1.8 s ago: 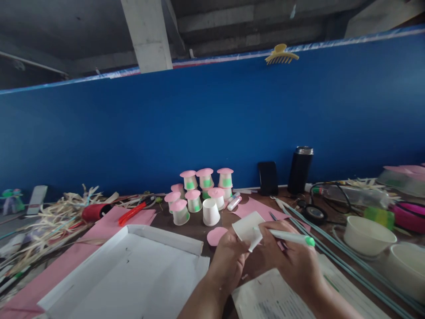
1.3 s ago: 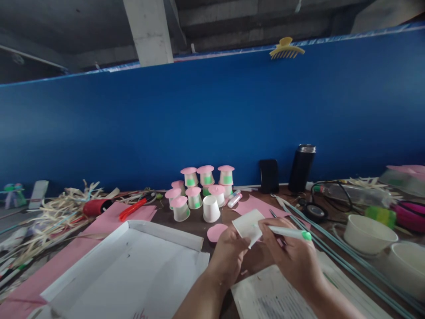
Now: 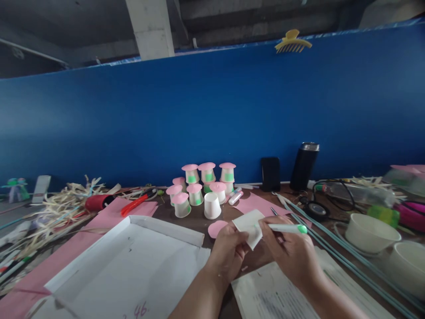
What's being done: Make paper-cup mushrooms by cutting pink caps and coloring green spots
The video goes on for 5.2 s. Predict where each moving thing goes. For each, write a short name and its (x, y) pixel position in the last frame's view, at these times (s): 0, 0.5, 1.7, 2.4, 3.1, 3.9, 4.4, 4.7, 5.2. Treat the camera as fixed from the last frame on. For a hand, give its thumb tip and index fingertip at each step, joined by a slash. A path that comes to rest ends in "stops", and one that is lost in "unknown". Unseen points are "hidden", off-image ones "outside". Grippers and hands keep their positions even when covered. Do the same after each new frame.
white paper cup: (250, 226) (250, 228) (248, 225) (249, 228) (248, 227) (246, 225) (241, 217) stops
left hand: (254, 234)/(254, 220) (258, 241)/(259, 219) (256, 237)/(255, 216) (258, 239)/(257, 217) (257, 237)/(256, 218) (252, 234)/(251, 216) (251, 231)/(249, 221) (249, 227)/(248, 220) (245, 225)/(243, 221)

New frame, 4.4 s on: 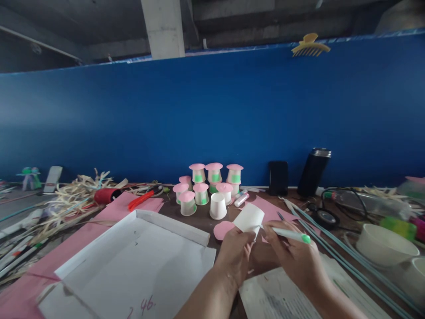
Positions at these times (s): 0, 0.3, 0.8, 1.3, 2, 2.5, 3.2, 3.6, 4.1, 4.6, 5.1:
white marker with green end: (286, 233) (291, 235) (290, 237) (282, 237) (308, 239) (300, 238) (296, 236) (294, 234) (293, 235) stops
left hand: (260, 234)/(258, 224) (258, 229)/(257, 223) (253, 227)/(251, 223) (250, 228)/(246, 227) (247, 224)/(244, 221) (247, 226)/(245, 227) (253, 229)/(253, 227) (255, 229)/(254, 226) (255, 228)/(254, 226) (254, 228)/(252, 227) (252, 227)/(251, 225)
right hand: (268, 230)/(263, 228) (271, 230)/(264, 224) (269, 232)/(263, 228) (263, 234)/(258, 232) (280, 233)/(274, 226) (277, 231)/(272, 224) (274, 229)/(269, 223) (273, 230)/(268, 223) (273, 229)/(268, 223) (271, 229)/(265, 226) (270, 229)/(264, 226)

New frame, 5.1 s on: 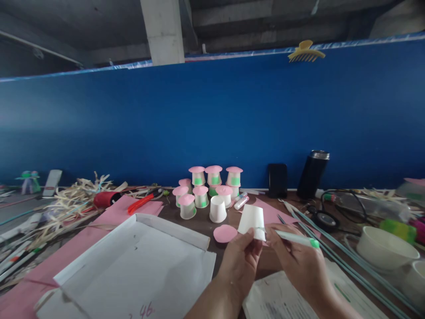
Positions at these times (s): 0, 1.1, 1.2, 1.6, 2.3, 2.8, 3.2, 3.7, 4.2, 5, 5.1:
white marker with green end: (290, 237) (286, 238) (284, 237) (283, 237) (284, 238) (287, 236) (288, 235) (288, 234) (300, 232) (292, 234) (290, 234)
right hand: (270, 233)/(264, 229) (266, 235)/(261, 233) (265, 235)/(261, 236) (265, 235)/(260, 237) (265, 235)/(260, 231) (268, 233)/(262, 229) (269, 231)/(263, 225) (269, 229)/(264, 229) (277, 226)/(275, 235) (271, 230)/(266, 224) (270, 230)/(265, 225)

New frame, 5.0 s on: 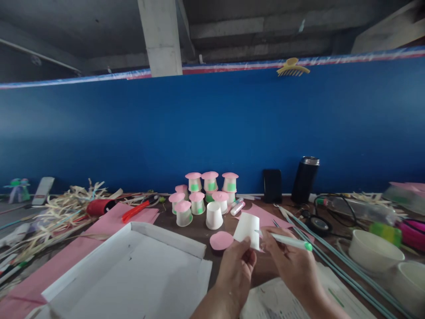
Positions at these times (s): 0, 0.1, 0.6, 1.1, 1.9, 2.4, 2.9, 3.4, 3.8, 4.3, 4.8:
white paper cup: (248, 229) (248, 230) (248, 231) (244, 228) (259, 233) (259, 238) (246, 230) (243, 228) (243, 227) (244, 227) (247, 230)
white marker with green end: (285, 239) (284, 239) (283, 238) (301, 228) (284, 230) (289, 235) (316, 256) (308, 254) (303, 253) (294, 247) (284, 244)
left hand: (248, 238)/(246, 236) (248, 238)/(247, 237) (249, 239)/(246, 238) (245, 235)/(244, 238) (268, 245)/(269, 243) (258, 245)/(259, 242) (246, 237)/(243, 235) (239, 233)/(237, 229) (238, 231)/(237, 226) (241, 234)/(238, 225) (248, 237)/(249, 227)
right hand: (265, 236)/(261, 230) (265, 235)/(260, 231) (265, 234)/(261, 233) (280, 220)/(278, 215) (275, 223)/(267, 214) (273, 223)/(262, 214) (293, 238)/(292, 219) (282, 242)/(279, 226) (280, 243)/(276, 228) (272, 241)/(267, 229) (265, 240)/(261, 232)

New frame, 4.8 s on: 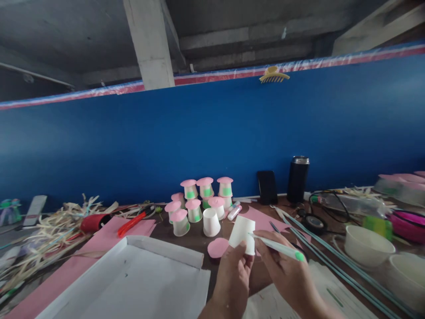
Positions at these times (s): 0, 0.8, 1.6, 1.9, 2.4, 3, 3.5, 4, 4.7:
left hand: (243, 242)/(244, 231) (245, 242)/(248, 234) (246, 242)/(248, 236) (243, 241)/(246, 237) (242, 241)/(243, 236) (238, 238)/(237, 236) (239, 239)/(238, 236) (242, 240)/(242, 237) (244, 242)/(243, 238)

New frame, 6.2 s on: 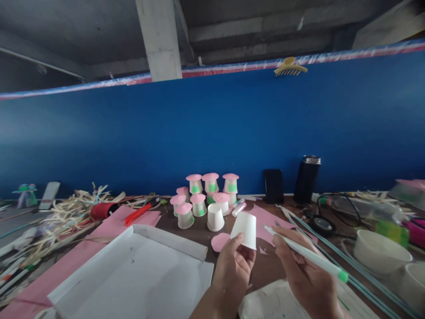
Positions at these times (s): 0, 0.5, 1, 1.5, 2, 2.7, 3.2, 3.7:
white paper cup: (244, 229) (229, 219) (236, 220) (242, 222) (248, 225) stops
white marker with green end: (305, 253) (296, 255) (289, 251) (288, 239) (285, 247) (279, 245) stops
left hand: (240, 234)/(238, 232) (231, 231)/(226, 224) (237, 234)/(234, 230) unknown
right hand: (277, 243)/(273, 230) (272, 247)/(266, 236) (268, 246)/(263, 235) (270, 236)/(272, 254) (265, 243)/(260, 237) (262, 244)/(257, 240) stops

